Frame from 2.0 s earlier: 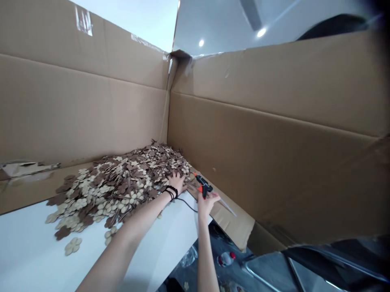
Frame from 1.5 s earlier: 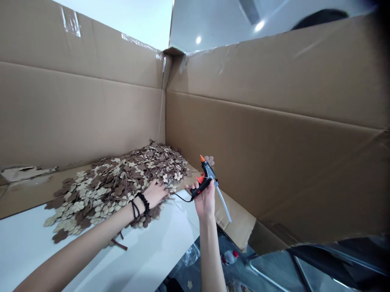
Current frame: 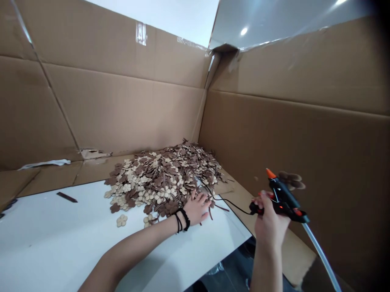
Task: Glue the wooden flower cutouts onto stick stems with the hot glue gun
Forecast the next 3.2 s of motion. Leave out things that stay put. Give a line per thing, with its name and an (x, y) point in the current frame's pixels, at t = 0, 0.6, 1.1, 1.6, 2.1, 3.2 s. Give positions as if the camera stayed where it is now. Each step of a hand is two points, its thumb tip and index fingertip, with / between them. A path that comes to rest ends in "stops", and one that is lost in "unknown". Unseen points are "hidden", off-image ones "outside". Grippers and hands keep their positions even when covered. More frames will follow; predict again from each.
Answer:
black and orange hot glue gun: (282, 200) (318, 185) (351, 175) (324, 172) (314, 174) (333, 203)
flat brown cardboard scrap: hidden hidden hidden hidden (208, 201) (87, 233)
left hand: (209, 212)/(212, 201) (215, 194)/(216, 193) (209, 193)/(214, 194) (217, 188)/(215, 187) (193, 197)/(205, 195) (147, 220)/(156, 211)
right hand: (261, 191)/(266, 195) (296, 184)/(290, 176) (321, 172)/(310, 165) (300, 174)/(292, 170) (290, 174)/(284, 171) (306, 197)/(294, 192)

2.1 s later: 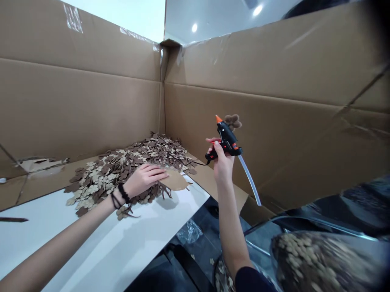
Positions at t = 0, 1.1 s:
black and orange hot glue gun: (227, 139) (233, 154)
flat brown cardboard scrap: (173, 179) (47, 241)
left hand: (158, 179)/(168, 175) (118, 210)/(128, 201)
right hand: (215, 142)/(214, 141) (220, 153)/(217, 153)

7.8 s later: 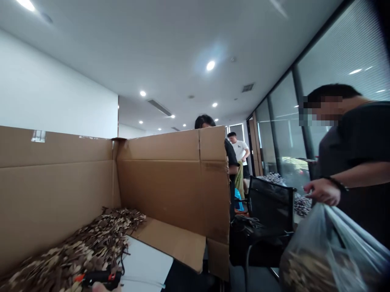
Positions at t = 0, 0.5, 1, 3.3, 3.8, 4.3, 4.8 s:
black and orange hot glue gun: hidden (94, 280) outside hidden outside outside outside

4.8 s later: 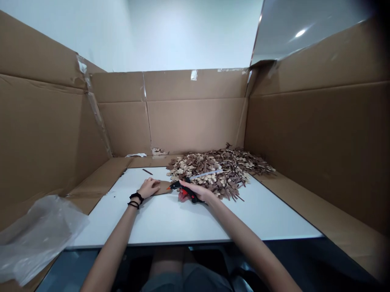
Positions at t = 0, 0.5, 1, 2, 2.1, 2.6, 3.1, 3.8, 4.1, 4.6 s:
black and orange hot glue gun: (183, 187) (182, 184) (180, 187) (181, 187) (183, 185) (185, 181) (186, 179) (188, 179) (185, 183) (183, 187)
flat brown cardboard scrap: (159, 188) (161, 196) (165, 197) stops
left hand: (159, 187)/(160, 183) (164, 192)/(165, 186) (161, 190)/(164, 184) (163, 194)/(161, 194) (163, 195)/(162, 196) (165, 195)/(162, 196) (166, 195)/(162, 196) (167, 194)/(167, 191) (167, 194)/(169, 188) (164, 188)/(165, 187)
right hand: (180, 180)/(179, 192) (181, 179)/(183, 192) (178, 183)/(184, 193) (179, 182)/(184, 192) (180, 180)/(184, 191) (181, 179)/(184, 189) (183, 176)/(185, 186) (185, 175)/(186, 187) (182, 179)/(182, 190) (179, 183)/(185, 195)

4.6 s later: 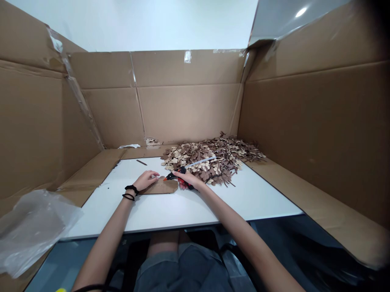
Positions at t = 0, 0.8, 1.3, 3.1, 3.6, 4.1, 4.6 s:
black and orange hot glue gun: (177, 176) (178, 174) (177, 174) (202, 153) (273, 145) (302, 159) (294, 159)
right hand: (173, 172)/(179, 184) (174, 174)/(183, 182) (174, 175)/(182, 181) (205, 150)/(200, 159) (280, 141)/(267, 154) (308, 154)/(290, 165) (300, 154)/(280, 165)

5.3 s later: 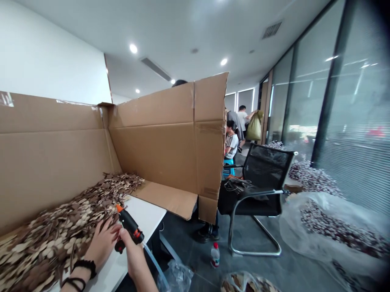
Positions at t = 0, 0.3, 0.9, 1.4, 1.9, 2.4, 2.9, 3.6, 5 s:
black and orange hot glue gun: (129, 223) (135, 223) (7, 291) outside outside outside outside hidden outside
left hand: (113, 236)/(121, 231) (109, 235)/(115, 231) outside outside outside outside outside outside outside/(8, 263)
right hand: (121, 231)/(115, 233) (131, 224)/(123, 231) outside outside outside outside outside unknown

